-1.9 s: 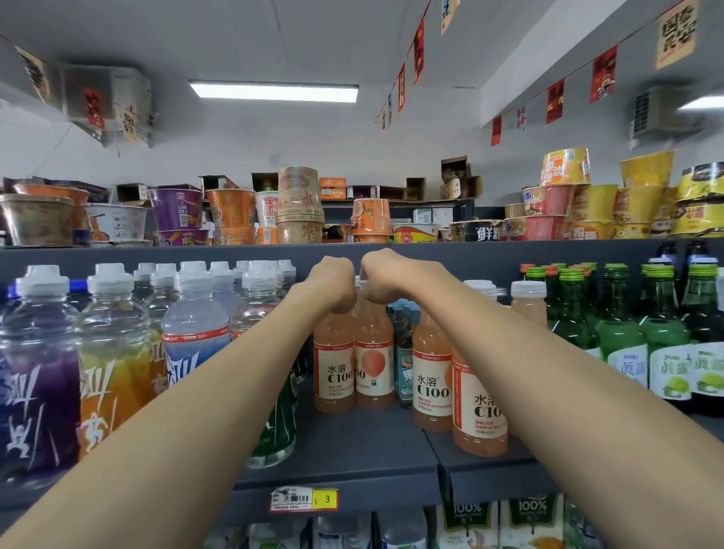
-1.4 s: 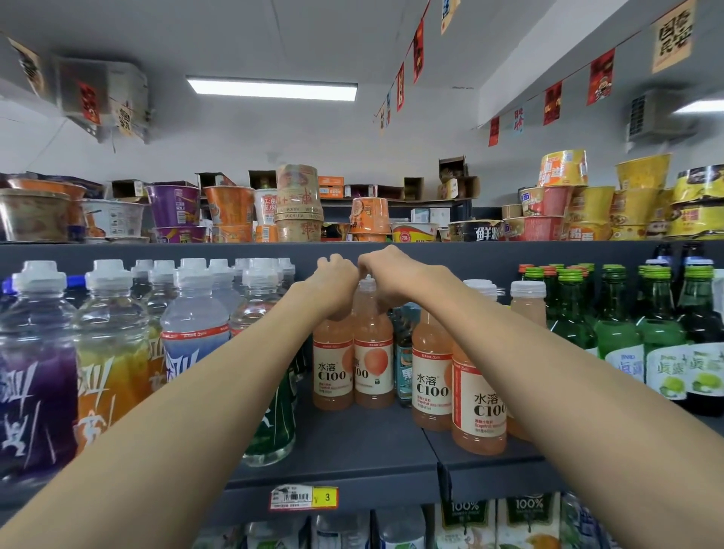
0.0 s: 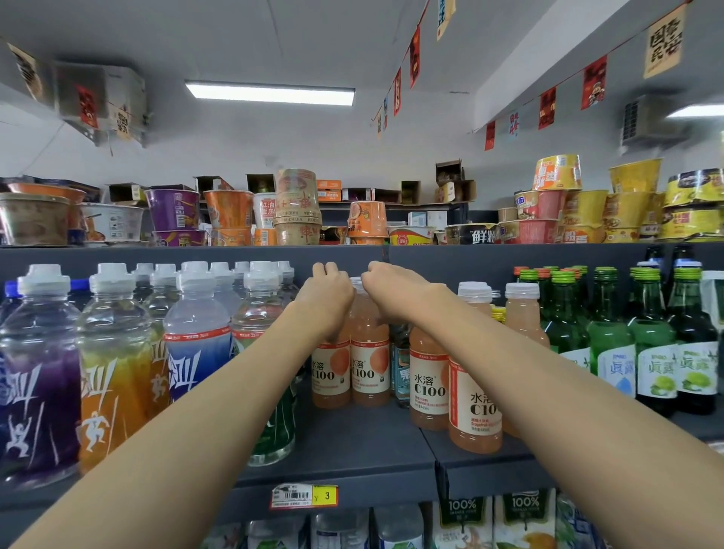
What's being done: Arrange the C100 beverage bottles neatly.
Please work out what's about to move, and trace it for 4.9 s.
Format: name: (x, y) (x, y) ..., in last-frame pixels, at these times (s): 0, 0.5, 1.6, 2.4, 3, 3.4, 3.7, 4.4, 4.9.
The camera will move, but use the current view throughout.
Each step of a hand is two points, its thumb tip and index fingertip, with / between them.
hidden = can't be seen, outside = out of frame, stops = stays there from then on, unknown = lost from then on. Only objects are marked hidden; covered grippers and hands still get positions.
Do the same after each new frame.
pink C100 drink bottle: (331, 353) (330, 354) (331, 354) (335, 354) (348, 354) stops
pink C100 drink bottle: (369, 346) (366, 346) (366, 339) (366, 338) (388, 337) (388, 337) (388, 337) (388, 337) hidden
pink C100 drink bottle: (474, 383) (474, 383) (474, 383) (474, 383) (474, 383) (474, 383) (474, 383) (464, 380) (352, 380)
pink C100 drink bottle: (525, 340) (525, 340) (525, 340) (525, 340) (525, 340) (525, 340) (525, 340) (517, 377) (405, 380)
left hand: (335, 323)/(335, 278) (339, 319)/(335, 283) (330, 316)/(334, 282) (330, 312)/(336, 282) (368, 317)/(352, 270) (448, 332)/(432, 276) (500, 368)/(468, 276) (492, 371)/(451, 276) (374, 378)/(352, 278)
right hand: (370, 316)/(366, 288) (367, 314)/(361, 280) (357, 295)/(363, 282) (373, 309)/(364, 277) (388, 288)/(393, 266) (466, 289)/(462, 276) (507, 310)/(506, 283) (491, 312)/(495, 278) (381, 313)/(393, 279)

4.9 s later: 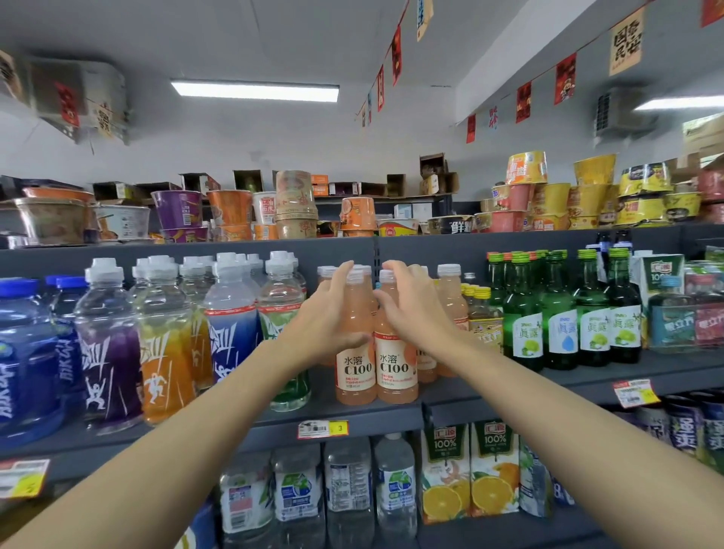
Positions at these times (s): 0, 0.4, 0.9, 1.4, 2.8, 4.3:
pink C100 drink bottle: (355, 342) (343, 345) (334, 336) (335, 329) (359, 304) (359, 304)
pink C100 drink bottle: (396, 340) (386, 339) (372, 331) (369, 326) (376, 330) hidden
pink C100 drink bottle: (427, 360) (427, 360) (427, 360) (427, 360) (427, 360) (357, 341)
pink C100 drink bottle: (451, 311) (451, 311) (451, 311) (451, 311) (451, 311) (394, 337)
left hand: (372, 339)/(352, 263) (359, 348)/(343, 268) (345, 337)/(336, 278) (340, 327)/(335, 278) (433, 323)/(411, 257) (379, 364)/(343, 267)
right hand: (376, 289)/(384, 263) (375, 342)/(374, 261) (364, 336)/(366, 267) (361, 331)/(363, 267) (449, 299)/(449, 263) (376, 300)/(392, 262)

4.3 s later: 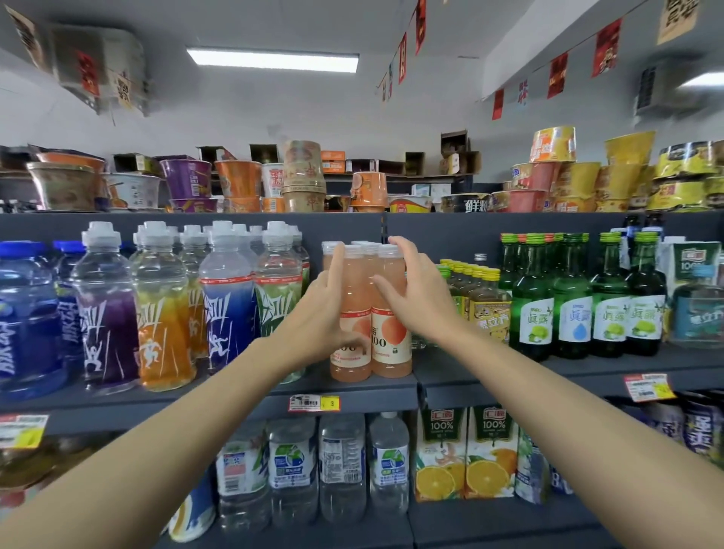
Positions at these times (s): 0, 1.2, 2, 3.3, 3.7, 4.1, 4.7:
left hand: (375, 342)/(341, 240) (356, 372)/(321, 294) (354, 373)/(315, 303) (358, 371)/(319, 301) (356, 369)/(316, 301) (355, 371)/(321, 301) (352, 377)/(317, 299)
right hand: (376, 276)/(395, 237) (366, 375)/(404, 282) (369, 375)/(390, 301) (372, 375)/(389, 323) stops

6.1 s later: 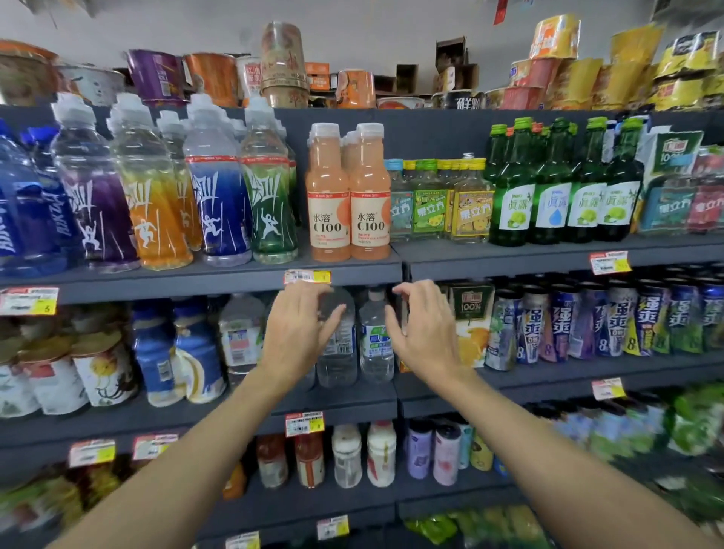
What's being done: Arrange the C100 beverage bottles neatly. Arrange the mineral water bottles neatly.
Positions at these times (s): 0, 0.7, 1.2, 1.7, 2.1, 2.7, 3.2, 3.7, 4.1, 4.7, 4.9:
large clear water bottle: (337, 337) (337, 337) (336, 333) (341, 336) (345, 338) stops
small clear water bottle: (377, 336) (377, 336) (381, 332) (398, 339) (397, 339) (389, 342) (397, 341) stops
left hand: (337, 302)/(323, 289) (361, 357)/(313, 342) (365, 365)/(317, 368) (362, 372)/(323, 369) (353, 372)/(329, 361) (354, 372)/(331, 359) (354, 372)/(331, 356) (356, 381)/(324, 356) (372, 372)/(323, 351) (338, 389)/(334, 343) (356, 385)/(336, 352)
right hand: (392, 307)/(400, 292) (365, 347)/(401, 335) (369, 346)/(396, 344) (393, 355)/(405, 343) (391, 354)/(401, 339) (378, 372)/(407, 351) (371, 365)/(410, 356) (381, 369)/(411, 354) stops

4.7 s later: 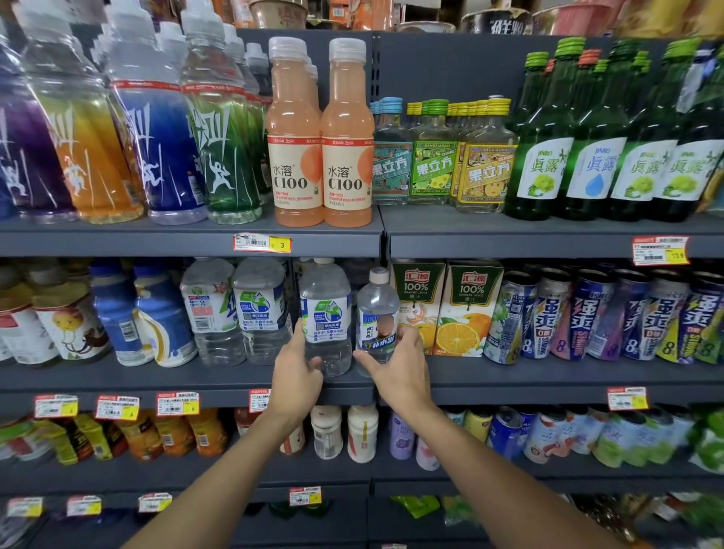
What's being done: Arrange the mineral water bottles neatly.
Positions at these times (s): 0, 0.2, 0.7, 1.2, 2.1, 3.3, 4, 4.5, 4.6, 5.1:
left hand: (309, 367)/(309, 316) (329, 364)/(308, 327) (349, 358)/(307, 325) (325, 364)/(315, 322) (320, 375)/(299, 333) (318, 375)/(294, 335) (270, 364)/(256, 347) (227, 360)/(186, 342) (227, 353)/(184, 339) (240, 346)/(194, 335)
right hand: (355, 350)/(396, 334) (353, 350)/(396, 333) (355, 347)/(393, 334) (354, 350)/(390, 333) (353, 375)/(381, 349) (355, 374)/(386, 363) (334, 368)/(362, 379) (242, 356)/(287, 343) (240, 352)/(292, 343) (239, 330)/(296, 331)

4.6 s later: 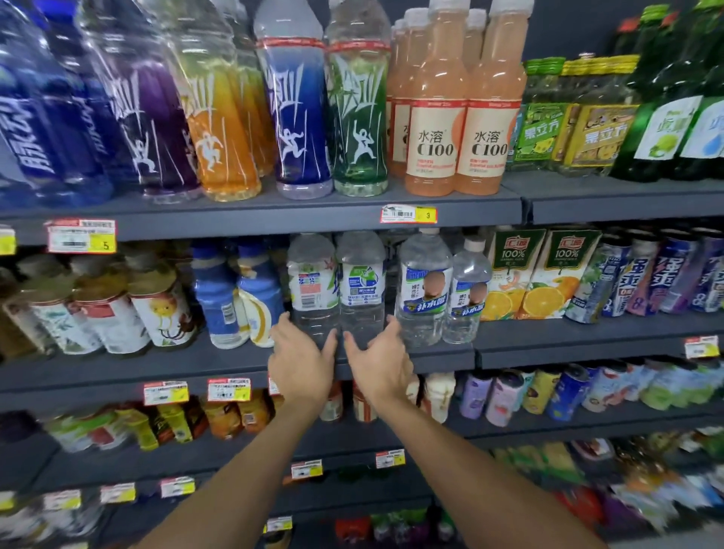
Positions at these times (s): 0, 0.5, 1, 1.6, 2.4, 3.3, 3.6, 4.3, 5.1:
left hand: (333, 329)/(284, 317) (341, 321)/(291, 313) (342, 317)/(293, 314) (339, 329)/(292, 320) (333, 329)/(288, 316) (325, 330)/(291, 322) (334, 321)/(319, 311) (360, 319)/(335, 303) (327, 328)/(284, 315)
right hand: (349, 327)/(392, 315) (343, 306)/(392, 304) (344, 303)/(391, 299) (342, 308)/(397, 299) (344, 326)/(390, 316) (349, 328)/(392, 302) (348, 330)/(380, 328) (354, 344)/(393, 311) (344, 337)/(386, 324)

